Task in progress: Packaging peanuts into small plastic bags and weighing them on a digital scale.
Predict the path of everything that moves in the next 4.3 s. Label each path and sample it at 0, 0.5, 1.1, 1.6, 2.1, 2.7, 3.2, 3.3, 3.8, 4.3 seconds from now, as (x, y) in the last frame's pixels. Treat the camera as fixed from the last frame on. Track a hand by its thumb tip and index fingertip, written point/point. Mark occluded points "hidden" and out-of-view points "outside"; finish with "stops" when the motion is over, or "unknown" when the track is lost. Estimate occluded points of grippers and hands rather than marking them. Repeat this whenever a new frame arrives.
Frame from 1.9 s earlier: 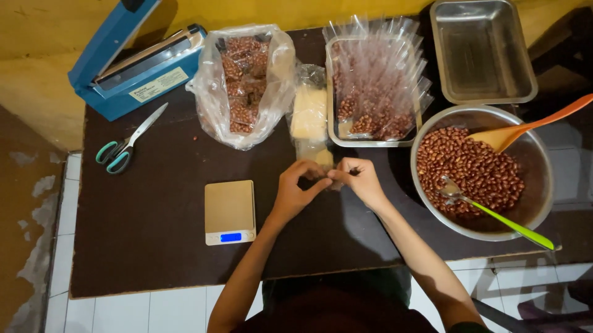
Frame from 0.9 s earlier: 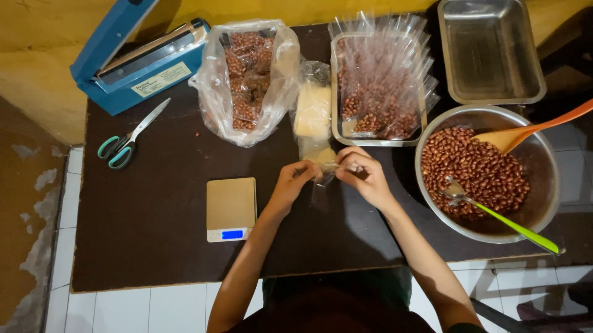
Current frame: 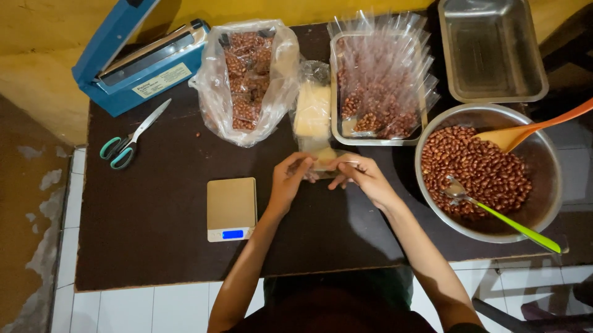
small clear plastic bag: (322, 169) (325, 171) (327, 173) (464, 183) (499, 174) (498, 179) (491, 184) (487, 181) (493, 179) (496, 182)
green-handled metal spoon: (501, 216) (501, 216) (501, 216) (496, 212) (512, 212) (584, 252) (578, 229) (580, 231) (517, 230) (548, 246)
left hand: (310, 159)/(314, 158) (332, 173)/(332, 164) (318, 164)/(318, 160) (453, 173)/(462, 169) (495, 165)/(499, 160) (492, 171)/(499, 165) (491, 172)/(499, 166) (489, 168)/(496, 162) (491, 170)/(499, 164) (495, 171)/(501, 167)
right hand: (339, 164)/(330, 167) (336, 168)/(319, 173) (357, 170)/(344, 162) (499, 221)/(521, 205) (515, 212)/(524, 209) outside outside outside (539, 240)/(532, 240) outside/(590, 267)

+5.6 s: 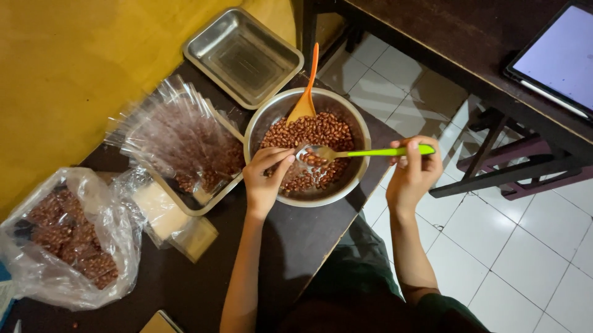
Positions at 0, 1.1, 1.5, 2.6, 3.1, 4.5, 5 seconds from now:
small clear plastic bag: (303, 161) (277, 146) (283, 149) (283, 150) (286, 152) (282, 152) (279, 146)
green-handled metal spoon: (369, 153) (372, 149) (346, 177) (373, 149) (344, 180) (378, 150) (338, 176)
left hand: (292, 155)/(293, 150) (264, 146)/(267, 139) (274, 145)/(272, 140) (274, 147)/(273, 142) (280, 148)/(278, 144) (270, 150)/(271, 142) (264, 147)/(268, 139)
right hand: (414, 139)/(409, 144) (416, 146)/(413, 148) (374, 161)/(370, 164) (416, 155)/(414, 155) (371, 166)/(368, 168) (427, 157)/(427, 156) (363, 159)/(361, 162)

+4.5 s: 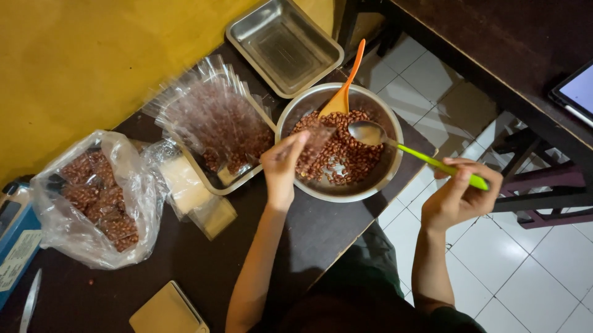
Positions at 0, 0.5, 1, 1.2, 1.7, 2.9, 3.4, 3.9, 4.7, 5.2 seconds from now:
small clear plastic bag: (315, 143) (312, 138) (326, 147) (331, 151) (326, 146) (326, 148) (327, 160) (307, 139) (311, 141) (326, 153)
green-handled metal spoon: (415, 154) (367, 175) (427, 149) (419, 146) (417, 153) (421, 149) (405, 149) (418, 151) (389, 164) (399, 152)
left hand: (304, 139)/(306, 132) (298, 136)/(302, 129) (316, 145)/(313, 133) (323, 147)/(322, 136) (312, 142)/(317, 134) (315, 145)/(318, 134) (323, 153)/(327, 142) (293, 138)/(301, 131) (299, 131)/(302, 126) (317, 148)/(319, 138)
right hand: (467, 168)/(466, 166) (395, 162)/(393, 165) (492, 151)/(484, 157) (482, 150)/(478, 152) (474, 173)/(472, 174) (485, 149)/(478, 156) (462, 141)/(459, 148) (478, 165)/(472, 167) (431, 153)/(427, 155) (452, 161)/(452, 162)

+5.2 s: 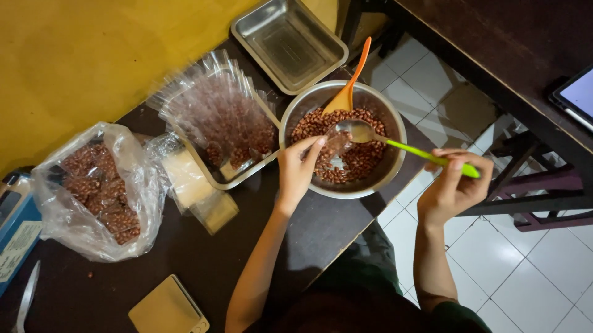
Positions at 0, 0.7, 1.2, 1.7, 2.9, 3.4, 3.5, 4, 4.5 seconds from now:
small clear plastic bag: (332, 148) (313, 141) (319, 135) (329, 137) (344, 157) (343, 158) (342, 158) (341, 163) (347, 154)
green-handled metal spoon: (405, 148) (383, 158) (371, 163) (370, 164) (365, 162) stops
left hand: (323, 143)/(325, 133) (299, 125)/(315, 131) (337, 150)/(332, 125) (344, 152)/(342, 127) (349, 158)/(344, 150) (346, 159)/(340, 153) (345, 158)/(339, 147) (343, 154)/(342, 154) (347, 155)/(343, 140)
right hand: (458, 157)/(457, 159) (417, 156)/(416, 159) (395, 156)/(398, 158) (395, 158)/(397, 158) (346, 158)/(353, 154) (343, 157)/(346, 158) (345, 158)/(348, 154) (348, 155)/(354, 159) (363, 138)/(360, 148)

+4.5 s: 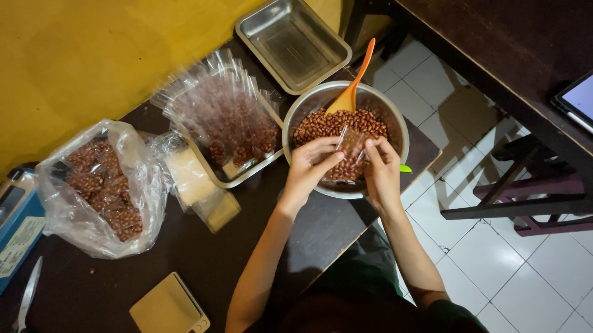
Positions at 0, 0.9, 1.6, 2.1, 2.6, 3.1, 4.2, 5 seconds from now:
small clear plastic bag: (349, 154) (326, 160) (179, 292) (146, 322) (144, 320) (144, 320) (183, 268) (319, 163)
left hand: (349, 154)/(345, 139) (313, 156)/(312, 152) (161, 307)/(156, 307) outside outside outside (186, 280)/(159, 268) (321, 156)/(315, 151)
right hand: (365, 138)/(363, 147) (340, 155)/(337, 149) (182, 279)/(182, 273) (145, 304)/(140, 300) (150, 265)/(143, 267) (147, 269)/(140, 272) (197, 269)/(186, 247) (326, 160)/(319, 153)

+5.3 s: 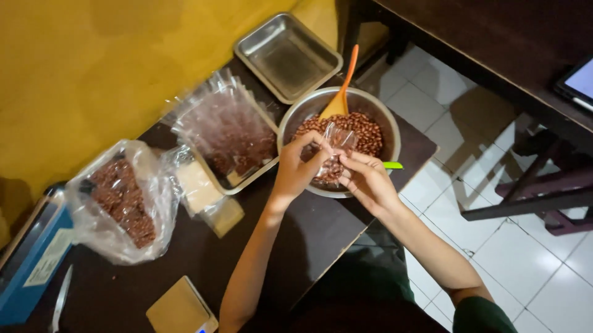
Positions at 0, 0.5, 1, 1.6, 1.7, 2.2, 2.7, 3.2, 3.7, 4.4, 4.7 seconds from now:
small clear plastic bag: (335, 154) (340, 158) (333, 162) (210, 248) (185, 283) (166, 326) (163, 324) (163, 324) (164, 323) (250, 198) (302, 158)
left hand: (336, 146)/(333, 147) (349, 144)/(348, 152) (322, 154)/(321, 150) (198, 251)/(193, 249) (169, 285)/(167, 284) outside outside outside outside (251, 212)/(244, 208) (301, 168)/(294, 163)
right hand: (341, 158)/(335, 152) (349, 144)/(345, 146) (343, 148)/(337, 148) (213, 232)/(211, 232) (190, 260)/(188, 261) (154, 312)/(155, 308) (150, 290)/(145, 296) (150, 292)/(145, 295) (153, 305)/(154, 300) (262, 203)/(257, 189) (307, 166)/(312, 162)

